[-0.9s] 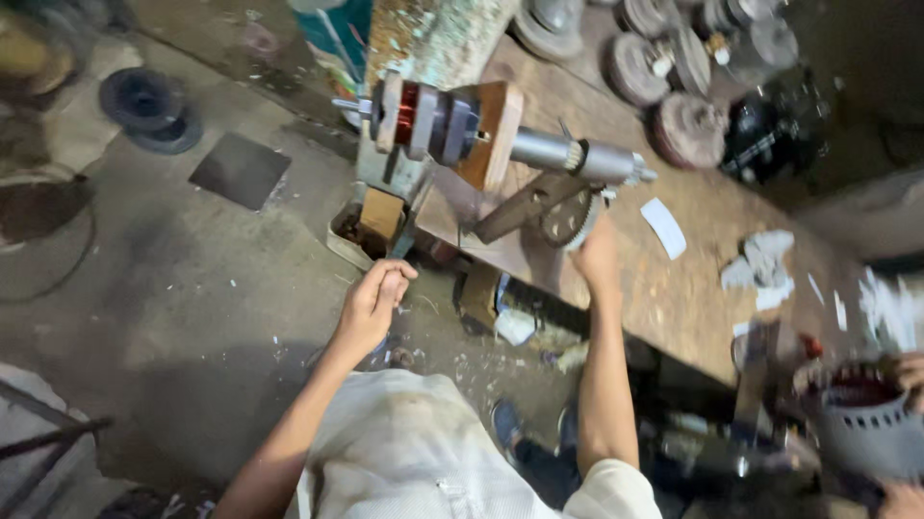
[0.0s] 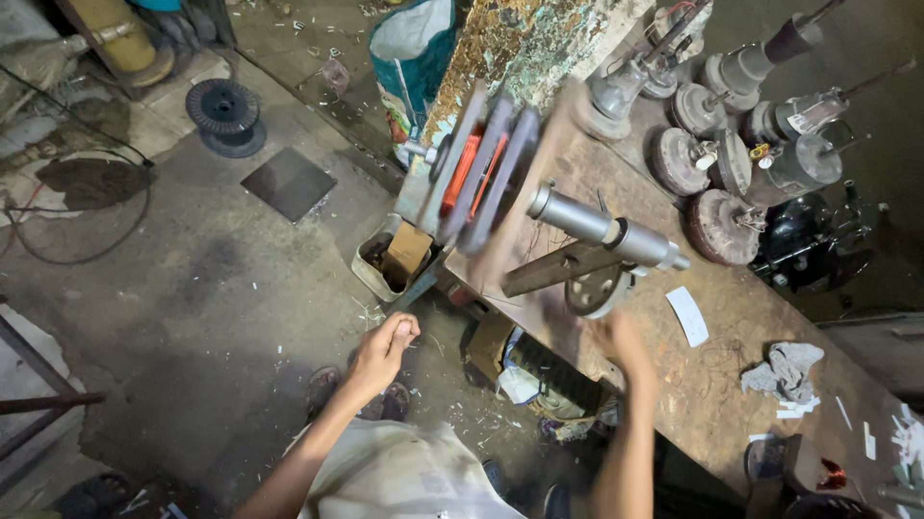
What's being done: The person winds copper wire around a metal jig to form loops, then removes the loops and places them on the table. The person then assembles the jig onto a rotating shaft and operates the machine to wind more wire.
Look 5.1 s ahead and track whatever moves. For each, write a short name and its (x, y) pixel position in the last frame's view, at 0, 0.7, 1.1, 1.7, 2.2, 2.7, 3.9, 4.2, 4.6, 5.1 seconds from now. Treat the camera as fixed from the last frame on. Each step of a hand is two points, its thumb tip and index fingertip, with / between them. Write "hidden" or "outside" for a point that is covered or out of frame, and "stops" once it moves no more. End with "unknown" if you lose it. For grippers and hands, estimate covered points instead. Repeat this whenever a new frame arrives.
coil winding jig with wooden backplate: (491, 176) (497, 192) (494, 180) (502, 193) (492, 168) (484, 180) (488, 170) (492, 170) (497, 173) (490, 182)
metal crank handle of winding machine: (606, 314) (694, 242) (696, 280) (650, 273) (638, 276) (629, 277) (662, 337) (604, 317) (647, 275) (636, 279)
left hand: (407, 325)/(412, 332) (402, 335)/(407, 338) (399, 332)/(404, 335) (395, 338)/(401, 340) (395, 341)/(399, 344) stops
right hand: (611, 323)/(612, 317) (689, 275)/(689, 263) (683, 307)/(690, 293) (638, 263)/(636, 247) (612, 281)/(619, 260) (605, 293)/(610, 295) (671, 355)/(669, 344) (602, 332)/(598, 320) (618, 282)/(621, 270) (615, 293)/(620, 286)

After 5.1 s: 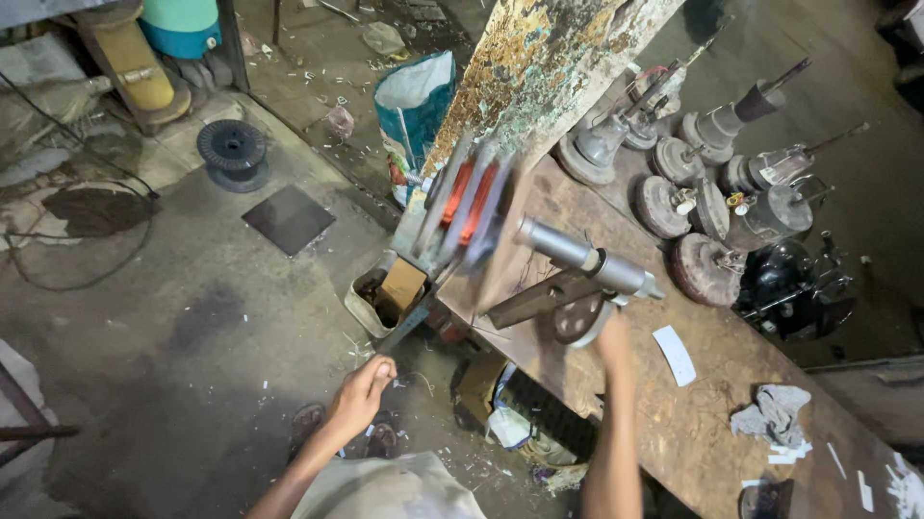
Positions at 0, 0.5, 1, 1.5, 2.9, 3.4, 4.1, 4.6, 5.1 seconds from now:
metal crank handle of winding machine: (612, 307) (604, 324) (574, 352) (583, 370) (610, 376) (656, 353) (616, 306) (590, 340) (575, 357)
right hand: (594, 320)/(597, 314) (589, 335)/(587, 332) (580, 366)/(581, 348) (609, 379)/(604, 364) (627, 360)/(628, 342) (642, 346)/(647, 331) (581, 330)/(587, 325) (589, 356)/(585, 345) (590, 376)/(589, 360)

